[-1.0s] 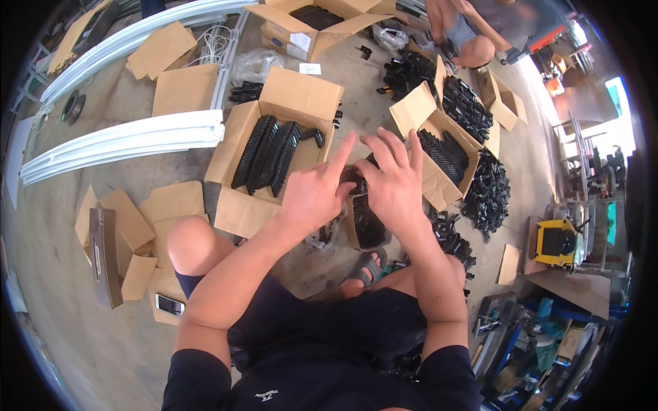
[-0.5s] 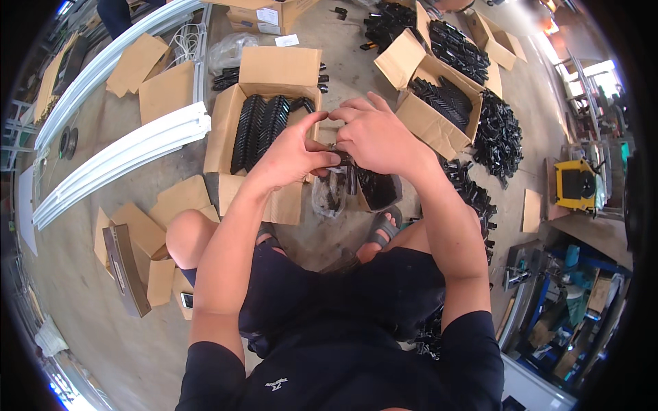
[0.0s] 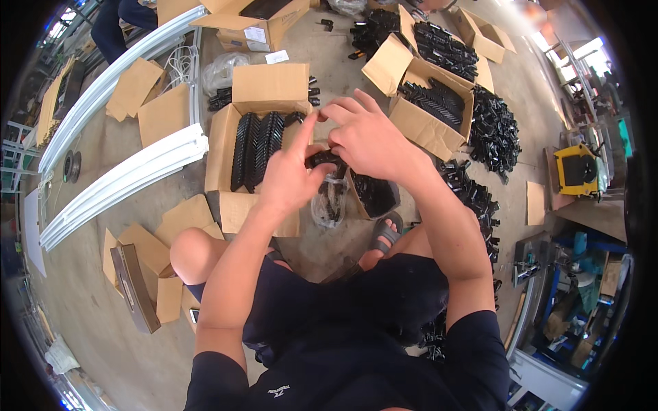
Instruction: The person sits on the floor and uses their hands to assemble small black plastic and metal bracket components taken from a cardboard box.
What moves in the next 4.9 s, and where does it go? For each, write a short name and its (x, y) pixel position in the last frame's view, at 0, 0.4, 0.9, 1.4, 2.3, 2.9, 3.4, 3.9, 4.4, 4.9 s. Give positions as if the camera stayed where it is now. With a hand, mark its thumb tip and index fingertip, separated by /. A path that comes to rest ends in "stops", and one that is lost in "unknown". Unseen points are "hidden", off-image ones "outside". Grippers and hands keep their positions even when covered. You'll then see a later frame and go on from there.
black T-shaped bracket assembly: (325, 160) (331, 144) (330, 138) (329, 147) (336, 150) (331, 145) (329, 138) (256, 98) (221, 98) (223, 99)
left hand: (326, 169)/(311, 115) (327, 157)/(309, 111) (323, 152)/(305, 113) (327, 154)/(314, 113) (330, 157)/(323, 113) (329, 154)/(313, 106) (329, 155)/(313, 110) (249, 111)/(251, 102) (209, 112)/(222, 103) (209, 114)/(221, 103)
right hand: (340, 148)/(340, 145) (350, 140)/(346, 131) (352, 148)/(344, 139) (350, 141)/(342, 135) (353, 146)/(347, 138) (346, 142)/(343, 130) (345, 148)/(337, 130) (342, 160)/(344, 159) (331, 216)/(332, 214) (328, 223)/(327, 220)

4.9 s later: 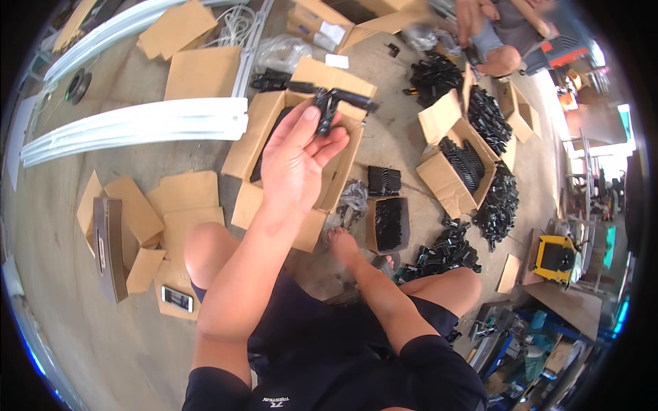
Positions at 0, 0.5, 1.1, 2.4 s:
black T-shaped bracket assembly: (328, 103) (352, 102) (298, 107) (313, 243)
left hand: (309, 112)/(319, 104) (335, 109)/(341, 104) (289, 112)/(300, 109) (296, 258)/(300, 240)
right hand: (332, 240)/(332, 237) (344, 238)/(342, 235) (322, 258)/(322, 255) (355, 275)/(352, 270)

